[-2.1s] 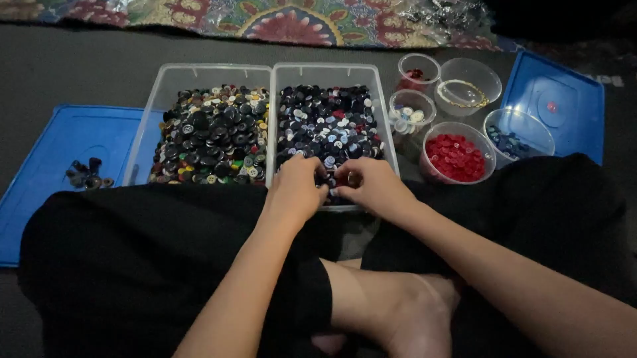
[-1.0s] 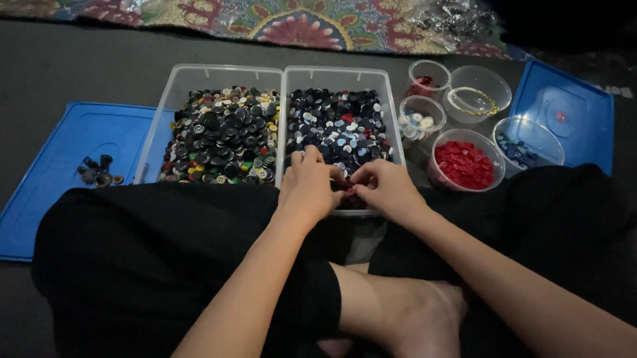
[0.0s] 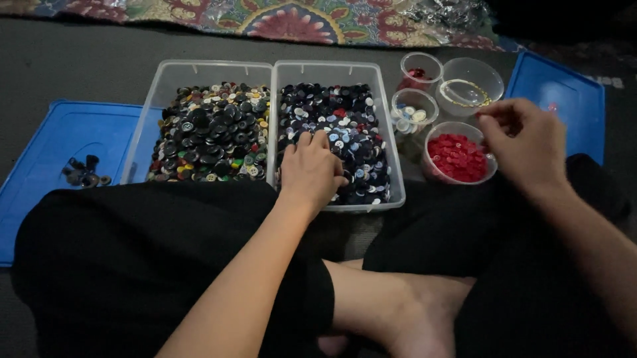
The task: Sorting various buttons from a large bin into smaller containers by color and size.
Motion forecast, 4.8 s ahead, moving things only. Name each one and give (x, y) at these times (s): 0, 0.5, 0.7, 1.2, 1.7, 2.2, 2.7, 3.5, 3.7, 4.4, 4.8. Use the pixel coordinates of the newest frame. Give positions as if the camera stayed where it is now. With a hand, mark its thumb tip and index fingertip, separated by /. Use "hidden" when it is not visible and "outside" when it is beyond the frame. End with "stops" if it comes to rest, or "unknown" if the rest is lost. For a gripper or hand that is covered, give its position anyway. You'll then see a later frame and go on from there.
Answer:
small red button: (479, 116) (480, 131) hidden hidden hidden hidden hidden hidden hidden hidden hidden
left hand: (341, 181)/(336, 176) (345, 159)/(341, 161) (342, 154)/(340, 158) (318, 155)/(327, 146) (324, 170)/(315, 171) (315, 151)/(319, 159) (333, 158)/(340, 138) (312, 180)/(309, 175) (309, 176)/(309, 179) (315, 181)/(303, 173) (308, 176)/(302, 169)
right hand: (486, 121)/(489, 116) (490, 137)/(480, 128) (442, 142)/(437, 128) (387, 144)/(387, 139) (405, 137)/(402, 133) (378, 148)/(382, 145) (343, 156)/(339, 142) (446, 134)/(453, 112) (364, 138)/(357, 130) (343, 152)/(342, 148) (359, 155)/(354, 147)

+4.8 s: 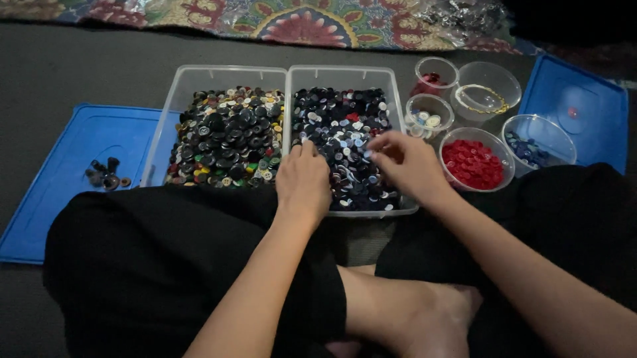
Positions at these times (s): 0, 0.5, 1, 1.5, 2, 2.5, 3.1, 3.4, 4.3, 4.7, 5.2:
small red button: hidden hidden (381, 172) (439, 158) hidden hidden hidden hidden hidden hidden hidden
left hand: (321, 179)/(315, 172) (330, 173)/(323, 176) (378, 172)/(375, 177) (375, 181)/(372, 175) (319, 191)/(331, 187) (327, 200)/(334, 199) (318, 186)/(327, 167) (313, 196)/(315, 177) (349, 178)/(352, 167) (318, 187)/(318, 185) (325, 182)/(319, 180)
right hand: (374, 159)/(368, 151) (376, 184)/(372, 178) (384, 184)/(375, 177) (446, 162)/(445, 161) (425, 159)/(424, 151) (352, 209)/(349, 205) (368, 155)/(367, 178) (374, 167)/(373, 162) (371, 162)/(371, 163) (384, 148)/(379, 148) (371, 169)/(371, 161)

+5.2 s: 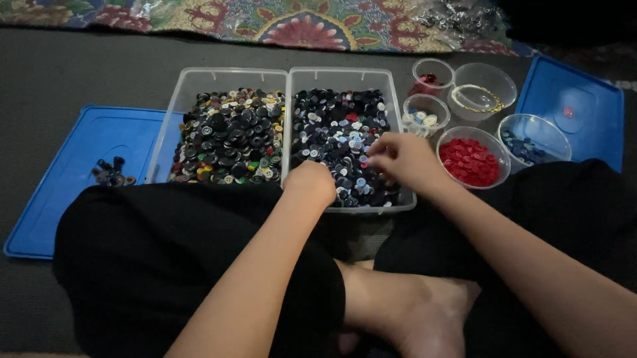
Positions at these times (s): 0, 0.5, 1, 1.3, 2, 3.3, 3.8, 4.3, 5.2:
small red button: (365, 164) (366, 156) (481, 144) hidden hidden hidden hidden hidden hidden
left hand: (324, 179)/(318, 177) (335, 185)/(338, 176) (307, 176)/(312, 175) (315, 179)/(317, 179) (346, 165)/(347, 165) (319, 164)/(332, 152) (334, 168)/(333, 169) (393, 165)/(397, 167) (322, 125)/(298, 121)
right hand: (370, 165)/(369, 157) (367, 161)/(368, 155) (489, 141)/(489, 141) (435, 147)/(435, 144) (360, 162)/(355, 158) (376, 159)/(380, 165) (460, 153)/(468, 146) (407, 165)/(404, 159) (356, 131)/(373, 128)

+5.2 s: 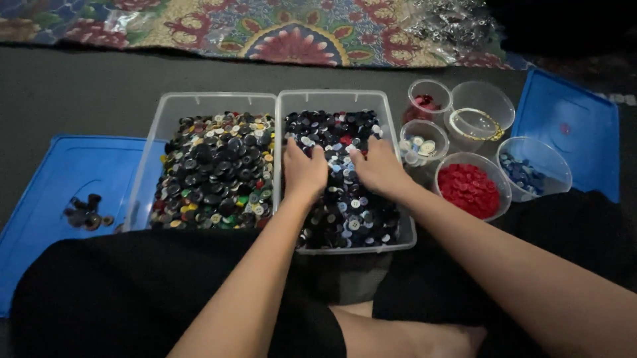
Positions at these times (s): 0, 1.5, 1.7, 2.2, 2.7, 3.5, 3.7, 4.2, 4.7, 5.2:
handful of dark mixed buttons: (338, 159) (356, 176) (366, 197) hidden hidden hidden hidden hidden hidden hidden
left hand: (316, 147)/(291, 141) (330, 137)/(346, 139) (332, 170)/(343, 165) (332, 200)/(335, 190) (329, 196)/(327, 194) (324, 181)/(324, 192) (338, 184)/(337, 192) (338, 180)/(335, 194) (339, 176)/(340, 180) (335, 174)/(342, 188)
right hand: (352, 151)/(368, 146) (384, 135)/(365, 148) (404, 155)/(381, 166) (362, 210)/(360, 190) (366, 212)/(362, 198) (358, 193)/(354, 187) (355, 196)/(351, 186) (355, 190)/(353, 181) (370, 168)/(369, 162) (373, 162)/(374, 158)

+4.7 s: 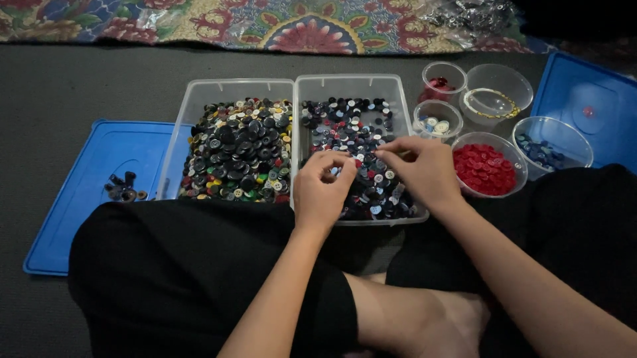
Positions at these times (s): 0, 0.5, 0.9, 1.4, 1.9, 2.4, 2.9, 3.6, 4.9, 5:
small red button: (355, 163) (353, 163) (353, 164) (361, 167) (459, 147) hidden hidden hidden hidden hidden
dark chunky button: hidden hidden hidden hidden hidden hidden (344, 147) (115, 190) (137, 192) (137, 192)
left hand: (351, 162)/(353, 167) (347, 160)/(354, 174) (350, 168)/(351, 173) (360, 173)/(359, 172) (358, 195)/(361, 185) (369, 196)/(367, 188) (348, 150)/(350, 156) (112, 185)/(93, 194) (350, 205)/(351, 201) (351, 199)/(350, 199)
right hand: (382, 155)/(381, 150) (384, 149)/(386, 147) (377, 173)/(372, 170) (370, 168)/(370, 164) (466, 146)/(469, 146) (409, 161)/(407, 154) (379, 195)/(371, 185) (371, 199)/(368, 197) (380, 195)/(373, 182) (384, 190)/(374, 180)

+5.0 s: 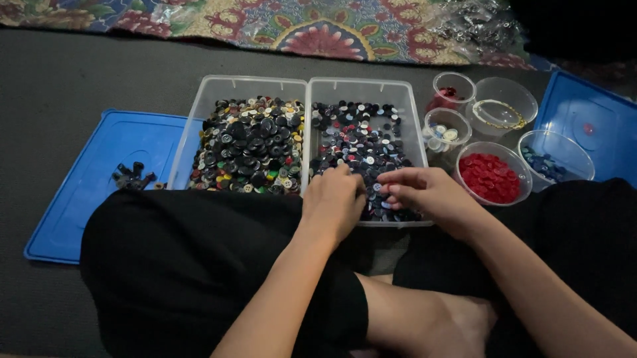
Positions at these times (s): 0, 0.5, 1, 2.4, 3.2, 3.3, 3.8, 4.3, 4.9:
left hand: (358, 197)/(357, 197) (343, 168)/(343, 157) (355, 197)/(361, 195) (345, 159)/(352, 169) (335, 200)/(334, 199) (338, 202)/(338, 204) (350, 168)/(353, 184) (351, 179)/(352, 180) (333, 197)/(338, 203)
right hand: (393, 190)/(382, 180) (379, 218)/(378, 213) (368, 214)/(373, 210) (388, 177)/(391, 167) (374, 191)/(372, 189) (385, 180)/(383, 181) (395, 161)/(395, 183) (376, 194)/(375, 176) (368, 213)/(364, 202)

